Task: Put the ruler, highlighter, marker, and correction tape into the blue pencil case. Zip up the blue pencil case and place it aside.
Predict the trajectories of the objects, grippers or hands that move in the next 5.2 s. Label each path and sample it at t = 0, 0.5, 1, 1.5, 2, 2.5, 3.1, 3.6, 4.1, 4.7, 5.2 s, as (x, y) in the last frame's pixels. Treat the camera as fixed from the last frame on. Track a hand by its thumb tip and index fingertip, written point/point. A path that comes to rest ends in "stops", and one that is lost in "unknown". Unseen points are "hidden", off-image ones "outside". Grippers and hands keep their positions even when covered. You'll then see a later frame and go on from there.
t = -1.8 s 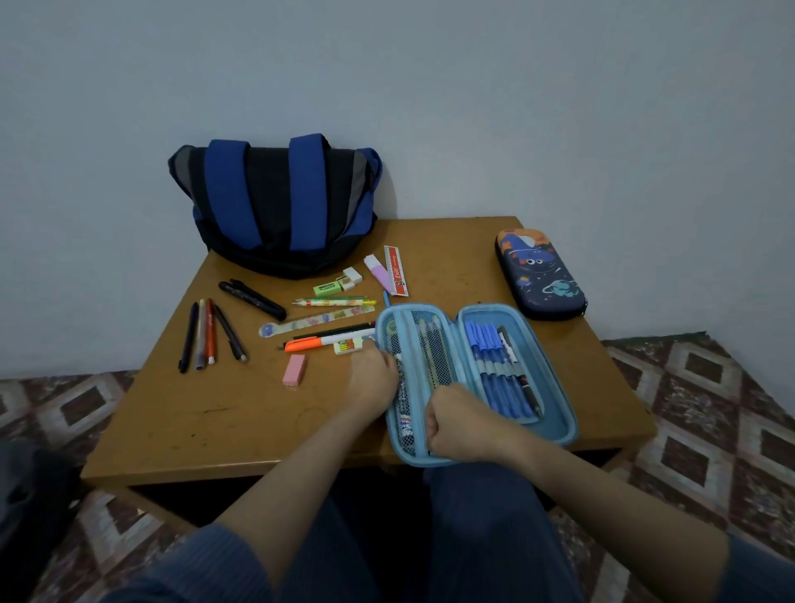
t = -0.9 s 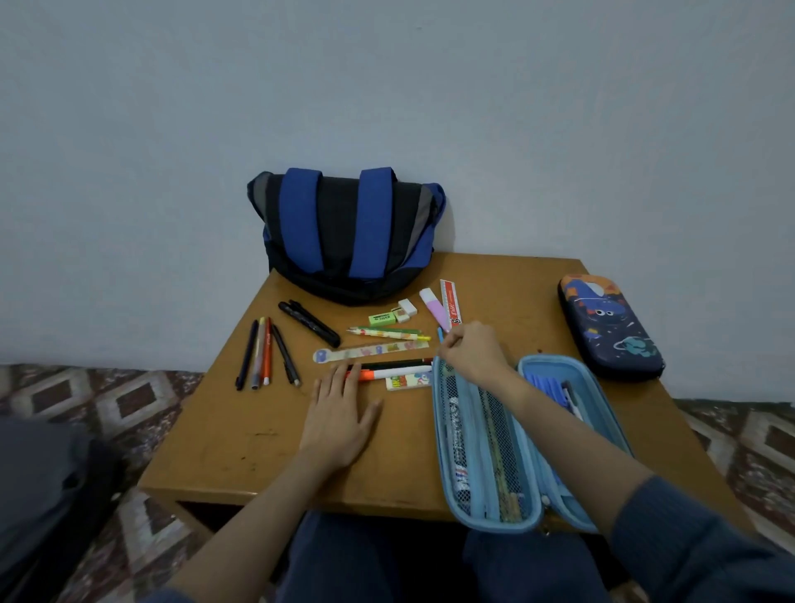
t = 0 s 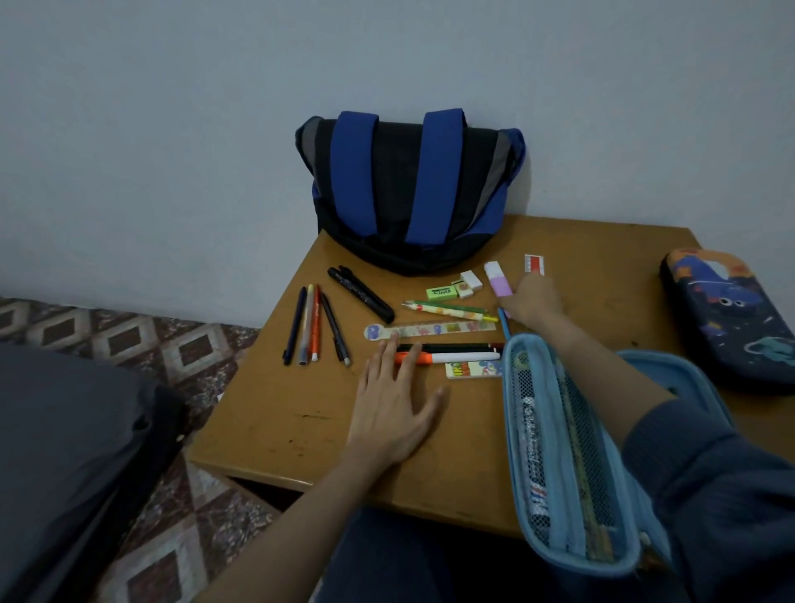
blue space-print pencil case with light blue lining: (602, 454) (602, 454) (602, 454) (602, 454) (602, 454) (602, 454) (602, 454) (610, 450) (648, 451) (676, 462) (659, 459)
purple highlighter with white cap: (501, 283) (521, 278) (599, 348) (705, 407) (741, 456) (721, 475) (732, 474) (732, 480) (732, 480) hidden hidden
red and white ruler: (534, 269) (537, 282) (541, 298) stops
left hand: (446, 382)/(417, 331) (444, 380)/(416, 332) (435, 377)/(411, 336) (602, 400)/(581, 353) (588, 416)/(568, 366) (588, 414)/(573, 364) (589, 416)/(573, 364) (518, 399)/(501, 399) (612, 374)/(585, 368) (662, 528)/(631, 440) (577, 487)/(581, 503)
right hand: (496, 298)/(513, 304) (512, 298)/(522, 281) (600, 309)/(577, 349) (674, 364)/(687, 373) (704, 414)/(719, 408) (703, 445)/(727, 436) (693, 455)/(741, 457) (697, 442)/(750, 467) (713, 415)/(722, 450) (700, 445)/(708, 450) (696, 460)/(722, 472)

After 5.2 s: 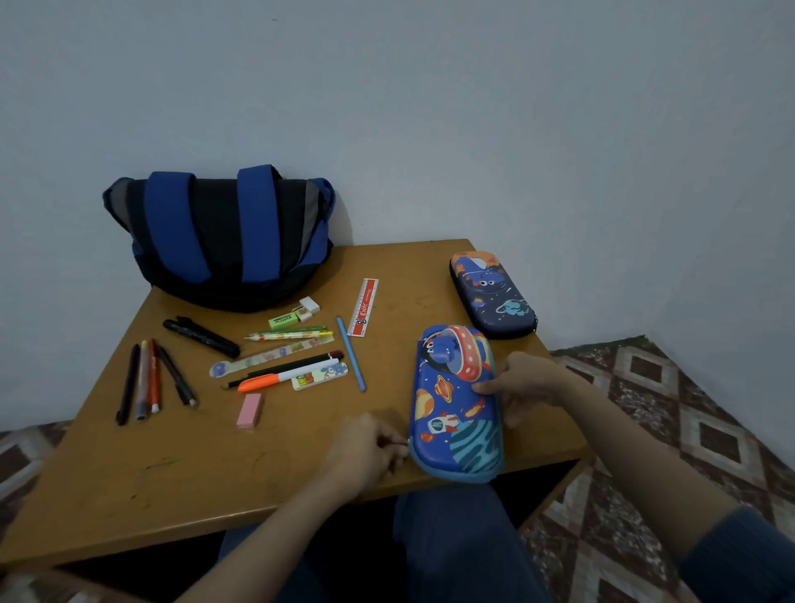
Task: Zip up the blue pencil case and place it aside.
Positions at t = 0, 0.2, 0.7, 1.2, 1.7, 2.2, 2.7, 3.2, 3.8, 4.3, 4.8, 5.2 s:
blue space-print pencil case with light blue lining: (456, 400) (430, 398) (420, 393) (432, 395) (438, 414) (424, 404) (398, 397) (398, 369) (401, 382) (416, 389) (429, 334) (431, 275)
left hand: (403, 439)/(408, 451) (350, 398)/(361, 395) (338, 385)/(344, 379) (342, 396)/(344, 397) (371, 402)/(375, 396) (367, 404)/(375, 401) (337, 384)/(343, 381) (326, 398)/(329, 396) (336, 367)/(333, 367) (388, 385)/(374, 383) (411, 373)/(398, 366) (418, 312)/(407, 314)
right hand: (471, 391)/(491, 395) (450, 393)/(472, 369) (419, 438)/(375, 362) (380, 405)/(422, 371) (370, 385)/(428, 373) (423, 358)/(451, 329) (428, 430)/(363, 367) (379, 402)/(395, 345) (425, 419)/(369, 351) (441, 388)/(446, 386) (433, 377)/(455, 349) (433, 289)/(449, 294)

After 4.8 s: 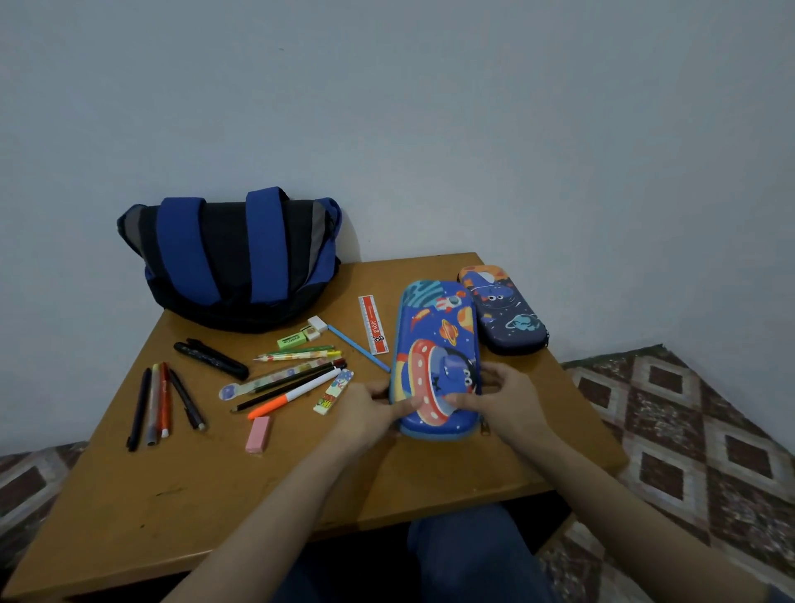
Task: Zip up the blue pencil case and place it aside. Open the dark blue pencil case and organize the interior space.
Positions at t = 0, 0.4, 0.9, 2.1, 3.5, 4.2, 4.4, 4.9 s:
blue space-print pencil case with light blue lining: (436, 358) (444, 285) (440, 287) (408, 298) stops
dark blue space-print pencil case: (504, 308) (504, 308) (504, 308) (468, 309) (422, 329) (424, 346) (416, 368) (425, 350)
left hand: (420, 395)/(407, 387) (425, 330)/(415, 332) (421, 330)/(407, 331) (418, 329)/(419, 343) (392, 394)/(377, 392) (330, 363)/(335, 359) (337, 354)/(345, 352) (338, 322)/(336, 336)
right hand: (442, 398)/(464, 368) (440, 306)/(457, 310) (438, 319)/(450, 314) (453, 341)/(513, 322) (442, 322)/(439, 332) (451, 329)/(445, 341) (443, 335)/(425, 347) (501, 325)/(442, 339)

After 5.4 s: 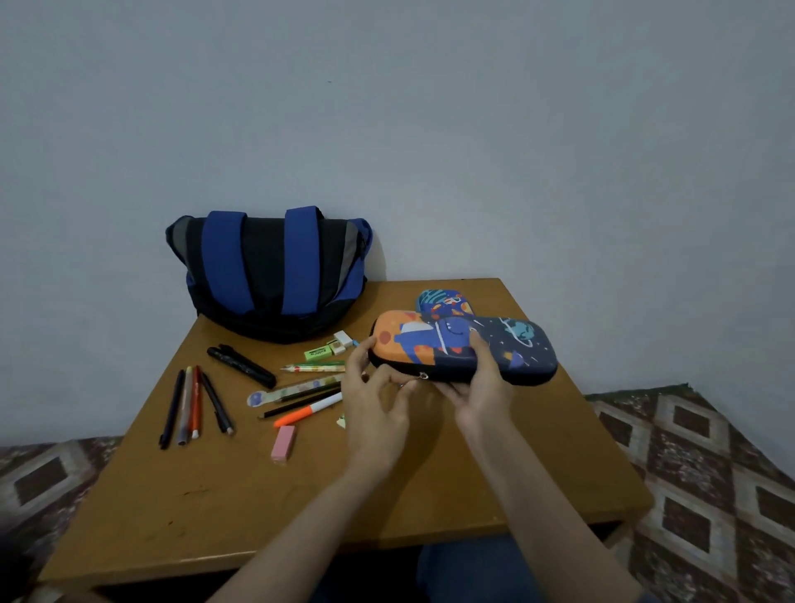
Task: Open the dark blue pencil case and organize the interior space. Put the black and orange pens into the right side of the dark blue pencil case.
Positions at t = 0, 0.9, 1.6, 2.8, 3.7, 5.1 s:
dark blue space-print pencil case: (462, 348) (481, 413) (464, 464) (467, 446) (461, 425) (461, 425)
left hand: (412, 382)/(413, 386) (423, 367)/(423, 360) (425, 412)/(391, 390) (383, 424)/(372, 398) (229, 438)/(211, 414) (225, 427)/(199, 407)
right hand: (459, 335)/(465, 350) (499, 376)/(481, 371) (480, 416)/(477, 417) (513, 401)/(514, 373) (391, 419)/(386, 401) (236, 381)/(226, 378)

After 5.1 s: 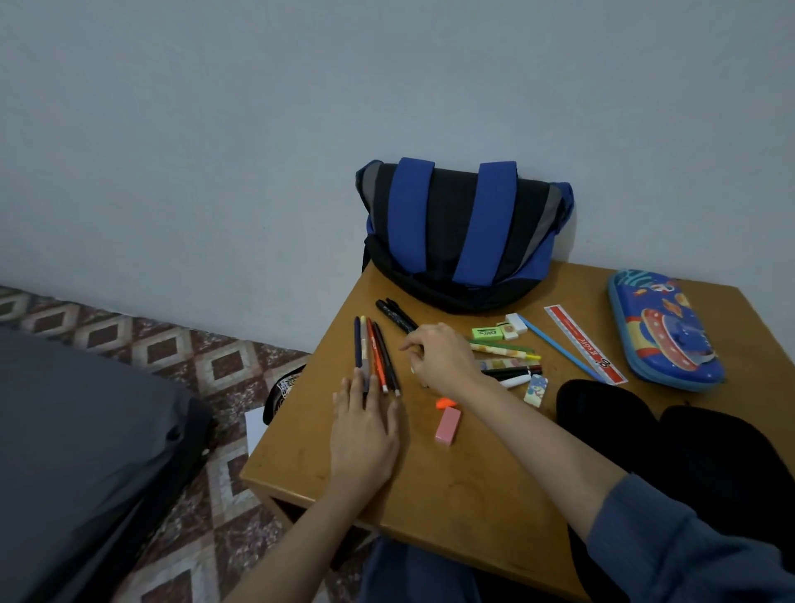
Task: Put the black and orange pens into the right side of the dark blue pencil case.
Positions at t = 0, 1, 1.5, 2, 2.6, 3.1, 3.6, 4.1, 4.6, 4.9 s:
black pen: (397, 320) (408, 324) (444, 293) (645, 334) (717, 411) (686, 435) (682, 476) hidden hidden hidden
left hand: (394, 391)/(369, 361) (395, 386)/(367, 349) (401, 388)/(368, 353) (594, 442)/(571, 382) (666, 534)/(647, 451) (666, 535)/(648, 450) (667, 534)/(649, 452) (669, 534)/(648, 450) (496, 390)/(484, 354) (377, 388)/(363, 363)
right hand: (409, 346)/(398, 339) (424, 324)/(426, 327) (447, 319)/(451, 303) (639, 332)/(639, 345) (706, 405)/(741, 343) (700, 431)/(693, 381) (687, 471)/(669, 416) (688, 464)/(676, 418) (686, 463)/(672, 419) (691, 456)/(676, 423)

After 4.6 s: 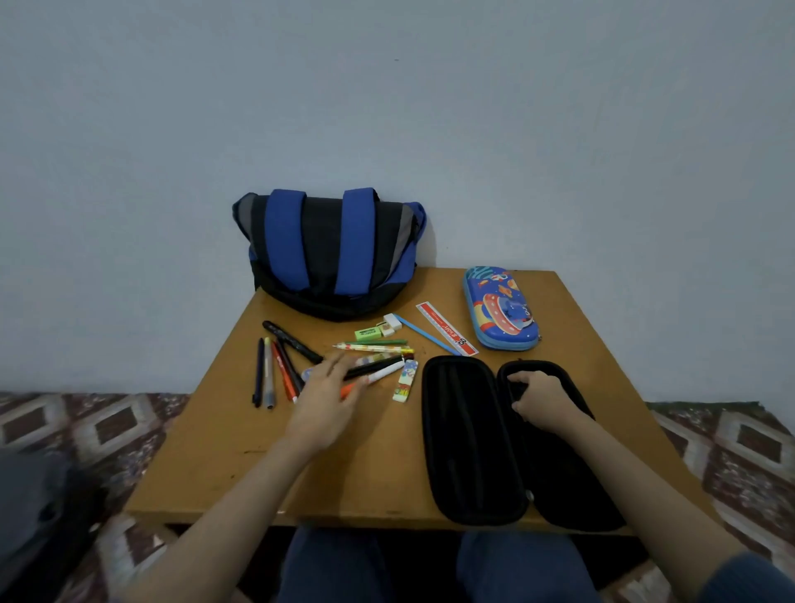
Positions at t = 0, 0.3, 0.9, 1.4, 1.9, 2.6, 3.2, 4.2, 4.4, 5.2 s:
black pen with grey tip: (289, 367) (289, 367) (289, 367) (287, 362) (294, 361) (369, 327) (551, 345) (525, 391) (525, 397) hidden
left hand: (366, 373)/(358, 348) (266, 396)/(252, 377) (240, 407)/(231, 387) (239, 408)/(230, 385) (240, 408)/(230, 385) (337, 383)/(329, 358) (515, 445)/(502, 391) (515, 445)/(505, 391) (514, 446)/(504, 392) (373, 387)/(355, 352)
right hand: (518, 403)/(509, 373) (519, 396)/(511, 376) (333, 370)/(332, 378) (298, 381)/(304, 371) (305, 373)/(316, 367) (405, 302)/(406, 303) (558, 314)/(551, 317) (518, 385)/(516, 380) (521, 387)/(520, 381) (501, 370)/(495, 369)

